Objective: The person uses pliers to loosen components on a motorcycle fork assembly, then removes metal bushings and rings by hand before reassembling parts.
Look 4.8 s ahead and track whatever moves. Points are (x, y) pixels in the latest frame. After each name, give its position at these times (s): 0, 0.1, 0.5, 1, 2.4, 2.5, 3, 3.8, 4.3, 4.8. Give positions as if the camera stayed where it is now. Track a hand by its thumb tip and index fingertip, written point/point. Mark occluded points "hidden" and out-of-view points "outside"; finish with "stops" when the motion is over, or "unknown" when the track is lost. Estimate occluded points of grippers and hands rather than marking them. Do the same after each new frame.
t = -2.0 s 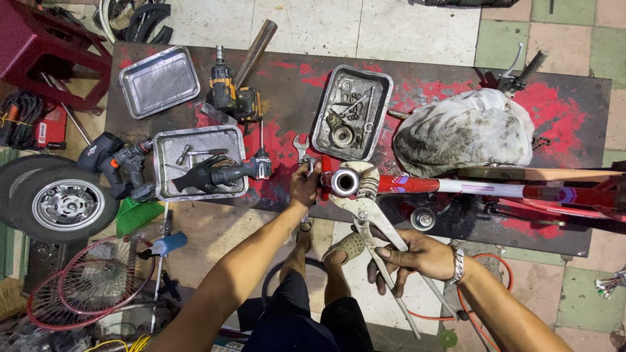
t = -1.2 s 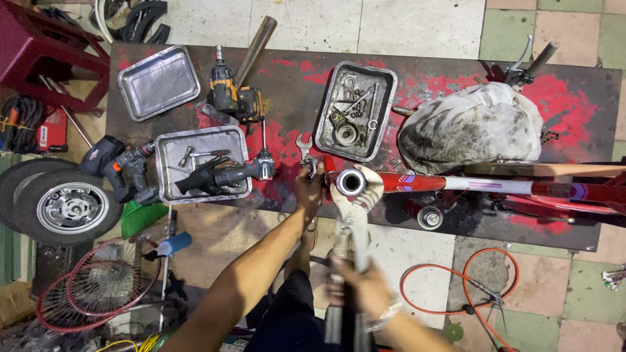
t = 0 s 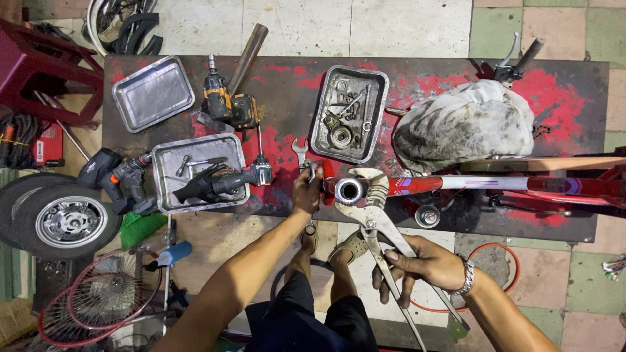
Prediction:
large silver groove-joint pliers: (377, 238) (377, 238) (379, 235) (374, 241) (383, 229) (385, 226) (364, 240) (322, 239) (370, 241) (375, 238)
right hand: (390, 254)/(376, 254) (390, 254)/(376, 256) (392, 254)/(382, 254) (377, 270)/(382, 274) (391, 249)/(393, 260) (391, 248)/(394, 257) (352, 266)/(356, 271) (307, 254)/(289, 252) (372, 262)/(363, 273) (370, 262)/(380, 269)

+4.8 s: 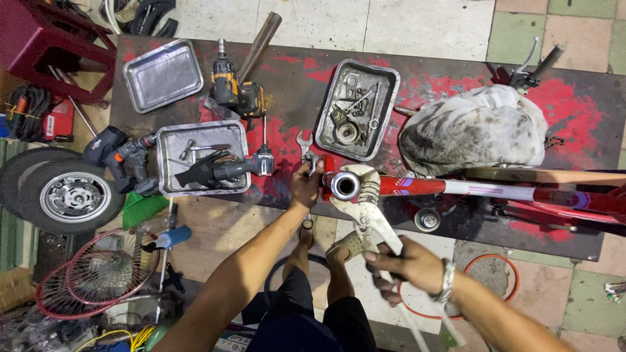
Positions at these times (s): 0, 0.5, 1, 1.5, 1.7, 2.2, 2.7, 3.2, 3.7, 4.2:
large silver groove-joint pliers: (372, 233) (297, 209) (329, 234) (370, 233) (373, 231) (320, 234) (306, 224) (355, 238) (363, 236) (308, 201)
red front fork: (328, 174) (331, 168) (327, 173) (327, 173) (328, 173) (326, 172) (329, 172) (327, 174) (328, 173) (345, 175)
silver headset ring nut: (345, 185) (349, 183) (343, 183) (345, 185) (345, 184) (343, 186) (344, 186) (342, 185) (344, 187) (365, 195)
left hand: (320, 161)/(323, 169) (319, 163)/(322, 167) (319, 162)/(321, 169) (321, 163)/(323, 169) (321, 163)/(323, 171) (319, 166)/(321, 167) (321, 166)/(320, 171) (321, 163)/(322, 170) (321, 164)/(322, 172) (302, 219)/(291, 200)
right hand: (365, 257)/(374, 265) (276, 205)/(270, 210) (317, 250)/(299, 256) (369, 255)/(361, 264) (367, 255)/(375, 268) (300, 244)/(295, 253) (282, 231)/(272, 232) (350, 260)/(342, 267) (354, 258)/(355, 263) (293, 186)/(279, 188)

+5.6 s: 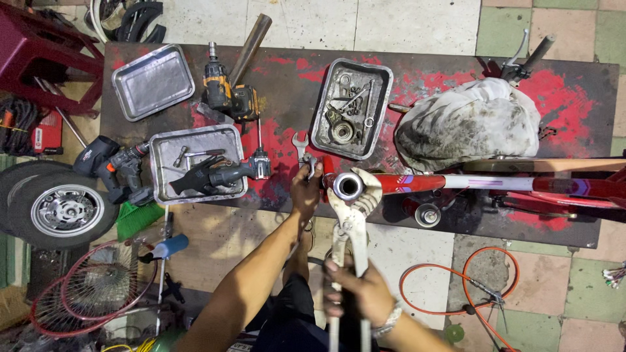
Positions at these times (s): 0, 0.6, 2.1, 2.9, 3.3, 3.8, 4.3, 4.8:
large silver groove-joint pliers: (349, 241) (294, 234) (282, 233) (284, 236) (342, 238) (338, 239) (288, 230) (306, 236)
silver headset ring nut: (348, 186) (323, 189) (313, 193) (311, 193) (319, 190) (329, 189) (318, 188) (317, 186)
left hand: (319, 165)/(322, 170) (315, 169)/(317, 174) (309, 166)/(314, 180) stops
right hand: (329, 265)/(332, 275) (288, 246)/(273, 244) (278, 241)/(267, 242) (278, 243)/(272, 257) (345, 260)/(352, 267) (337, 262)/(337, 259) (281, 239)/(273, 238) (302, 250)/(302, 266)

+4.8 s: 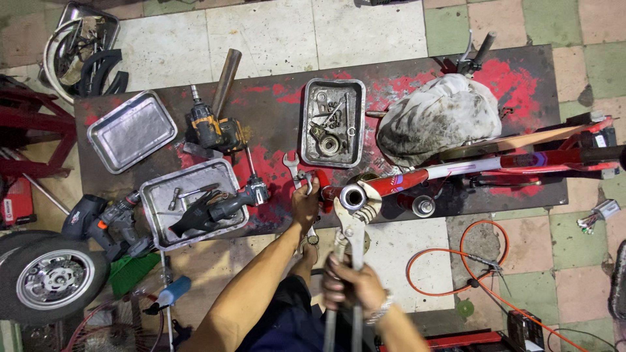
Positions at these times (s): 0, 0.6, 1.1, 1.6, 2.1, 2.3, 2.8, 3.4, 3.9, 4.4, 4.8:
large silver groove-joint pliers: (349, 244) (384, 235) (403, 269) (392, 222) (392, 181) (391, 185) (387, 179) stops
red front fork: (325, 188) (322, 188) (317, 193) (318, 195) (310, 202) (309, 203) (325, 200) (330, 200) (330, 194) (329, 197) (323, 206)
silver headset ring nut: (353, 197) (350, 196) (358, 208) stops
left hand: (316, 180)/(323, 194) (311, 179)/(318, 192) (310, 182)/(314, 198) (311, 187)/(315, 202) (303, 192)/(305, 206) (302, 195)/(304, 210) (317, 190)/(320, 206) (323, 187)/(329, 204) (327, 182)/(321, 200) (336, 185)/(322, 196) (340, 197)/(327, 197)
right hand: (337, 260)/(340, 274) (389, 252)/(386, 263) (401, 286)/(393, 299) (384, 231)/(389, 226) (373, 203)/(380, 197) (372, 209)/(378, 205) (380, 221)/(393, 188) (376, 214)/(366, 195) (375, 212)/(367, 190) (376, 215)/(367, 193) (379, 220)/(365, 196)

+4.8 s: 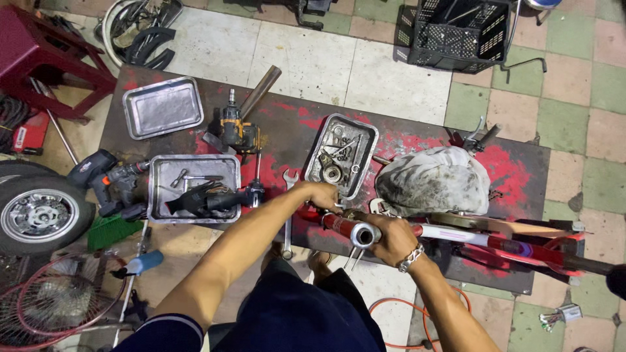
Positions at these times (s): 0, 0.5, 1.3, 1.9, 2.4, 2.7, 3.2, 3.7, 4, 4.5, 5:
large silver groove-joint pliers: (377, 210) (377, 210) (377, 210) (377, 225) (382, 237) (365, 295) (337, 286) (350, 283) (320, 269) (318, 251) (318, 249)
red front fork: (321, 215) (323, 217) (324, 212) (319, 217) (323, 211) (327, 203) stops
silver headset ring nut: (363, 236) (363, 236) (363, 236) (363, 236) (363, 236) (363, 236) (363, 236) (363, 236) (363, 236) (349, 223) (349, 220)
left hand: (339, 212)/(327, 208) (321, 202)/(319, 213) (318, 200)/(319, 216) (313, 204)/(314, 219) (319, 199)/(318, 215) (321, 191)/(323, 203) (324, 188)/(326, 201) (325, 189)/(328, 199) (326, 189)/(326, 201) (314, 190)/(327, 190) (306, 196)/(307, 197)
right hand: (369, 240)/(362, 215) (363, 243)/(359, 219) (367, 235)/(370, 209) (351, 243)/(362, 245) (370, 247)/(366, 260) (354, 334)/(347, 332) (315, 321)/(305, 310) (322, 308)/(324, 286) (296, 298)/(303, 266) (292, 276)/(298, 250) (292, 271)/(296, 248)

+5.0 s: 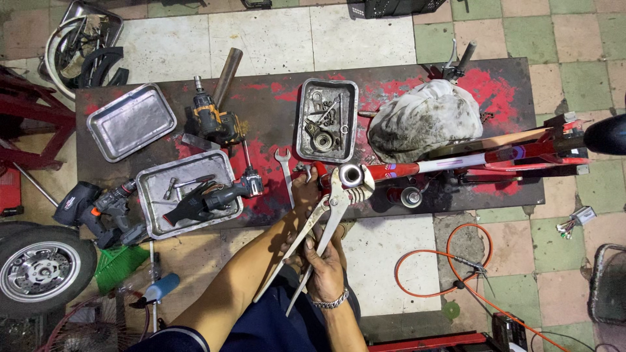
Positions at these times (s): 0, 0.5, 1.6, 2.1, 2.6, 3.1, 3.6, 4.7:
large silver groove-joint pliers: (328, 214) (328, 214) (366, 218) (379, 242) (377, 186) (370, 192) (370, 178) (370, 178)
red front fork: (322, 177) (321, 177) (323, 180) (321, 182) (318, 190) (317, 196) (319, 191) (322, 190)
left hand: (298, 180)/(300, 179) (304, 174)/(313, 174) (314, 169)/(319, 182) (311, 172)/(317, 184) (309, 179)/(314, 196) (308, 185)/(315, 198) (310, 182)/(312, 199) (316, 179)/(319, 193)
right hand: (310, 242)/(306, 221) (310, 238)/(302, 231) (362, 243)/(364, 255) (373, 263)/(369, 273) (369, 216)/(378, 209) (358, 209)/(364, 203) (375, 212)/(385, 203) (373, 194)/(356, 174)

